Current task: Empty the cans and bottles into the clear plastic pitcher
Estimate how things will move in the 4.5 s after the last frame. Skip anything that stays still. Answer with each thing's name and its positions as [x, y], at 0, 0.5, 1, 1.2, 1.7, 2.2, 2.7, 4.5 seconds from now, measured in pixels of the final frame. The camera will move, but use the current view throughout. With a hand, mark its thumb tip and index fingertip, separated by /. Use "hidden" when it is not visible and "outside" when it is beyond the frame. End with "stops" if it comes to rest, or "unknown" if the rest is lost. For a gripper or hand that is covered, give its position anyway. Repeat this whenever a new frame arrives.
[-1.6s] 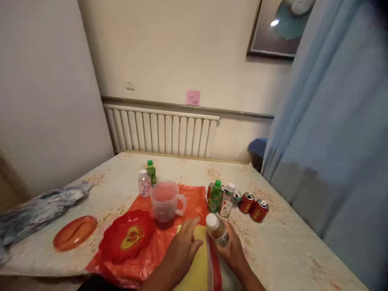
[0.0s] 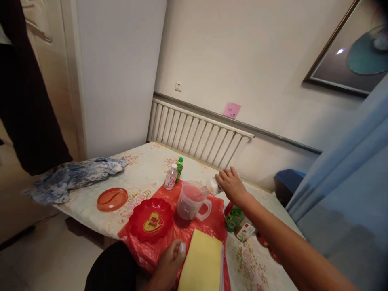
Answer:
clear bottle with white floral label: [216, 185] [213, 186] [219, 203] [214, 221] [210, 237] [208, 243] [201, 243] [165, 182]
white bottle cap: [182, 248] [183, 243] [187, 219] [193, 216] [198, 227] [201, 229] [202, 224] [168, 170]
left hand: [186, 248]/[187, 245] [184, 248]/[187, 239] [187, 224]/[188, 215] [192, 222]/[194, 211] [196, 232]/[202, 224] [199, 234]/[205, 226] [199, 255]/[193, 227] [161, 195]/[156, 190]
right hand: [222, 181]/[216, 178] [219, 183]/[213, 180] [222, 210]/[219, 198] [219, 229]/[216, 214] [216, 247]/[211, 232] [212, 258]/[209, 233] [198, 257]/[204, 231] [195, 268]/[195, 254]

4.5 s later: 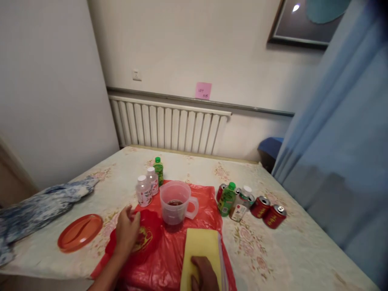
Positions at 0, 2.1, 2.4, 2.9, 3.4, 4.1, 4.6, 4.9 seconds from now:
clear tea bottle with green neck band: [241, 204] [244, 206] [241, 220] [227, 246] [210, 230] [200, 190] [196, 187] [195, 187]
white bottle cap: [247, 191] [247, 192] [241, 204] [212, 241] [166, 256] [156, 284] [155, 279] [155, 273]
left hand: [138, 211]/[132, 206] [177, 260]/[176, 265] [185, 255]/[185, 260] [214, 248]/[216, 227] [175, 247]/[174, 240] [167, 270]/[169, 267] [165, 270]/[168, 258] [164, 266]/[166, 252]
right hand: [193, 277]/[191, 261] [238, 213]/[244, 206] [236, 226]/[241, 214] [228, 253]/[224, 229] [220, 233]/[212, 214] [212, 183]/[202, 177] [204, 178]/[194, 176] [207, 181]/[196, 177]

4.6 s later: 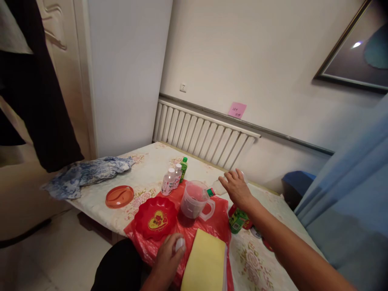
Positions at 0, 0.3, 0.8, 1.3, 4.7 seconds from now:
clear tea bottle with green neck band: [221, 188] [220, 188] [225, 205] [219, 235] [188, 175]
white bottle cap: [179, 243] [180, 238] [186, 220] [194, 221] [191, 165]
left hand: [182, 245]/[184, 238] [182, 241]/[184, 232] [190, 225]/[190, 216] [201, 229]/[206, 218] unknown
right hand: [228, 183]/[219, 179] [230, 187]/[220, 181] [227, 214]/[226, 200] [225, 249]/[220, 226] [219, 220]/[220, 216]

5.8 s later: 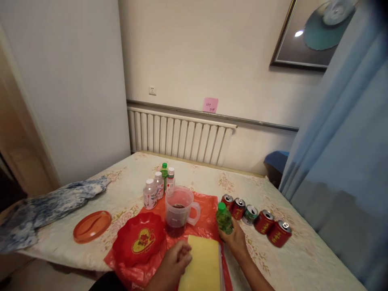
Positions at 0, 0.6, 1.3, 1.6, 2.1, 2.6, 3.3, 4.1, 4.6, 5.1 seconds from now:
green plastic bottle: [224, 221] [213, 247] [204, 195] [201, 191] [199, 188] [199, 187] [202, 197] [205, 251] [204, 263] [204, 268]
green bottle cap: [222, 208] [193, 242] [164, 270] [164, 269] [165, 270] [164, 270] [165, 261] [182, 244] [188, 255] [189, 256]
left hand: [192, 256]/[191, 253] [194, 247]/[197, 238] [168, 277]/[175, 265] [167, 275]/[174, 263] [167, 273]/[173, 263] [167, 272]/[172, 263] [169, 264]/[172, 256] [182, 247]/[188, 236] [185, 257]/[194, 252] [187, 255]/[196, 251]
right hand: [220, 226]/[224, 217] [222, 254]/[214, 239] [217, 193]/[208, 185] [211, 186]/[203, 182] [205, 184]/[199, 182] [200, 184]/[198, 182] [213, 200]/[206, 190] [216, 261]/[204, 241] [212, 277]/[202, 252] [211, 287]/[202, 254]

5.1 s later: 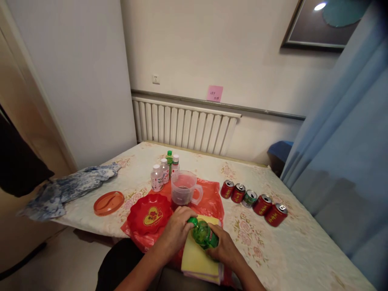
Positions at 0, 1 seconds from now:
green plastic bottle: [204, 235] [196, 236]
right hand: [210, 250]/[203, 226] [195, 251]/[193, 226]

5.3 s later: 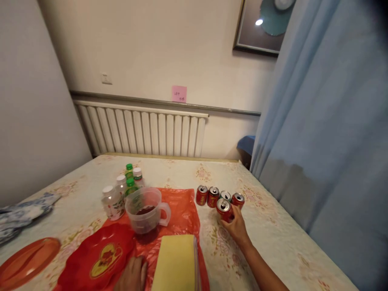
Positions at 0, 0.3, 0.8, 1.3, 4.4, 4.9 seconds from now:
red drink can: [226, 211] [192, 195] [167, 188] [164, 189] [153, 188] [153, 188]
red drink can: [237, 202] [237, 202] hidden hidden hidden [222, 204]
right hand: [223, 218]/[227, 204] [194, 203]/[190, 188] [163, 187]/[153, 183] [156, 190]/[148, 186] unknown

